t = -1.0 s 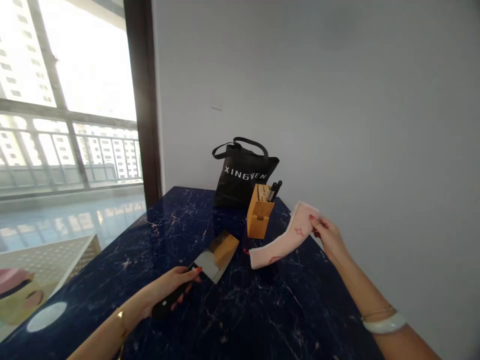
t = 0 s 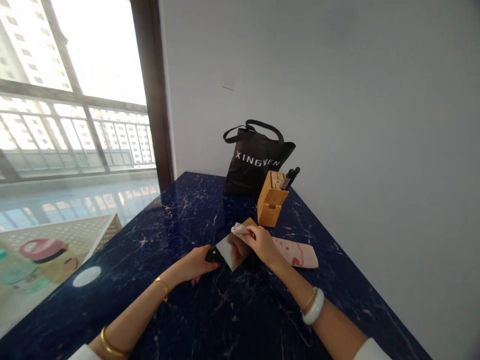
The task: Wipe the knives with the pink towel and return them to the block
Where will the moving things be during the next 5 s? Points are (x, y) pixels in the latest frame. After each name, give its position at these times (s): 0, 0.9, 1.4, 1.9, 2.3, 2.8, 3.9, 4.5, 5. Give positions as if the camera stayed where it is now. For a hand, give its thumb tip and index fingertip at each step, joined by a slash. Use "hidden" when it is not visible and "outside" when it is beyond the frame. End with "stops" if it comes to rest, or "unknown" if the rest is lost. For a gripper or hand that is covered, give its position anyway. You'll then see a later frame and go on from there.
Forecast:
black-handled steel cleaver: (227, 249) (235, 237) (239, 232) (226, 251) (226, 249) (238, 234) (227, 244) (226, 249) (225, 251)
pink patterned towel: (288, 251) (274, 260) (273, 260) (280, 262) (263, 245) (272, 264) (282, 271) (290, 258) (276, 253)
right hand: (245, 234)/(244, 234) (225, 246)/(225, 249) (222, 245)/(221, 246) (230, 239)/(228, 239) (248, 219)/(247, 220) (219, 248)/(218, 247) (235, 263)/(231, 261) (250, 243)/(245, 236) (230, 232)/(228, 228)

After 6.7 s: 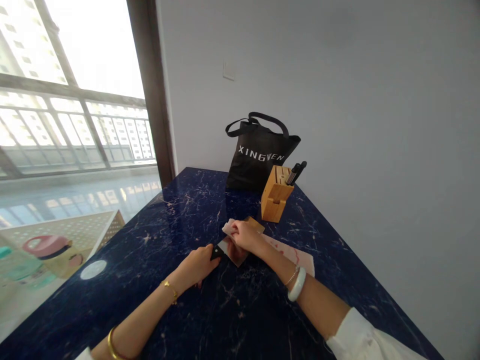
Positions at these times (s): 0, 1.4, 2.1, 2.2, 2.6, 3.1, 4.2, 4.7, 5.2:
black-handled steel cleaver: (230, 247) (230, 245) (229, 248) (240, 228) (230, 238) (230, 238) (239, 229) (229, 244) (229, 246)
pink patterned towel: (281, 250) (285, 258) (273, 248) (271, 253) (285, 267) (284, 267) (270, 255) (292, 263) (280, 243)
right hand: (235, 232)/(232, 231) (263, 226)/(259, 223) (231, 234)/(228, 231) (225, 242)/(222, 239) (235, 257)/(232, 255) (236, 263)/(233, 261) (224, 245)/(221, 242) (246, 250)/(241, 248) (238, 226)/(235, 222)

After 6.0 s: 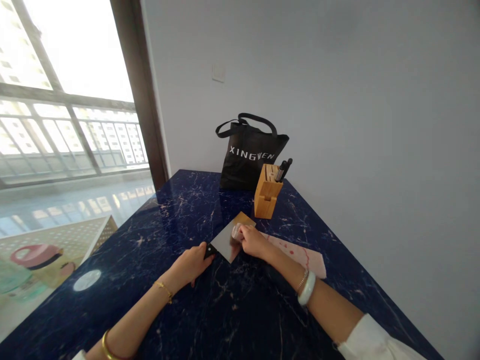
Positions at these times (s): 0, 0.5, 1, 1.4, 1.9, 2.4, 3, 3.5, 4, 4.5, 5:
black-handled steel cleaver: (223, 242) (222, 243) (222, 243) (225, 233) (231, 206) (225, 215) (211, 210) (221, 208) (220, 206) (225, 221) (222, 222)
pink patterned towel: (286, 251) (270, 240) (297, 252) (294, 253) (272, 252) (275, 253) (279, 253) (273, 255) (269, 257) (251, 247) (248, 252)
left hand: (213, 254)/(205, 256) (212, 255)/(205, 258) (214, 256)/(208, 258) (221, 250)/(212, 247) (221, 241)/(215, 235) (218, 240)/(211, 241) (222, 241)/(214, 238) (218, 247)/(213, 241) (218, 249)/(213, 239) (217, 254)/(215, 244) (217, 255)/(215, 244)
right hand: (245, 240)/(241, 236) (231, 229)/(227, 225) (258, 240)/(252, 237) (252, 226)/(248, 222) (226, 230)/(222, 226) (235, 226)/(232, 223) (239, 221)/(237, 215) (225, 234)/(219, 232) (221, 232)/(217, 230) (236, 206)/(236, 205) (221, 211)/(217, 206)

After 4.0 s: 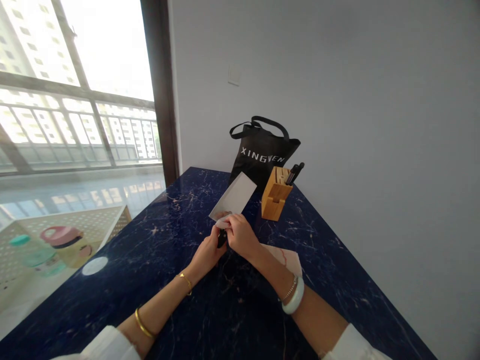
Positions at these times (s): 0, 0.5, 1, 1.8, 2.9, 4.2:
black-handled steel cleaver: (231, 204) (234, 218) (231, 219) (235, 208) (230, 218) (237, 208)
pink patterned towel: (276, 256) (259, 246) (256, 250) (273, 252) (262, 242) (264, 240)
right hand: (231, 228)/(227, 226) (246, 205)/(246, 204) (232, 209)/(229, 204) (229, 220)/(225, 218) (247, 205)/(245, 201) (223, 215)/(219, 213)

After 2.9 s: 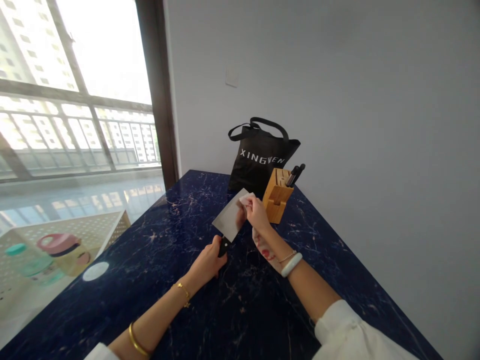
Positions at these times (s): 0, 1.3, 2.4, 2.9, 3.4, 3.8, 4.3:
black-handled steel cleaver: (229, 222) (237, 212) (234, 213) (237, 210) (242, 195) (235, 201) (233, 202)
pink patterned towel: (263, 246) (265, 245) (270, 249) (273, 249) (280, 249) (277, 249) (274, 250)
left hand: (226, 253)/(223, 248) (225, 255)/(223, 248) (227, 254)/(224, 244) (235, 251)/(229, 243) (245, 238)/(240, 222) (239, 238)/(239, 226) (225, 244)/(233, 224)
right hand: (247, 208)/(245, 204) (222, 220)/(218, 217) (233, 237)/(229, 235) (240, 235)/(234, 231) (250, 222)/(244, 216) (242, 231)/(236, 226) (235, 230)/(230, 225)

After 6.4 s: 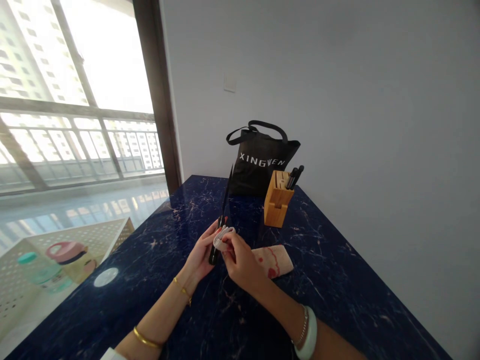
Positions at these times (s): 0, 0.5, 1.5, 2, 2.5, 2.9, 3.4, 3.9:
black-handled steel cleaver: (224, 205) (227, 202) (233, 210) (228, 210) (210, 202) (208, 201) (228, 208) (300, 162)
pink patterned towel: (265, 260) (262, 262) (260, 263) (255, 264) (263, 262) (273, 264) stops
left hand: (221, 232)/(223, 219) (217, 225)/(221, 223) (215, 224)/(225, 219) (216, 226)/(218, 217) (200, 222)/(200, 210) (202, 222)/(205, 212) (225, 231)/(231, 220) (208, 239)/(213, 231)
right hand: (227, 252)/(221, 241) (223, 262)/(216, 253) (224, 252)/(216, 245) (215, 265)/(208, 259) (225, 254)/(219, 248) (227, 246)/(229, 219) (233, 242)/(229, 231) (323, 173)/(315, 168)

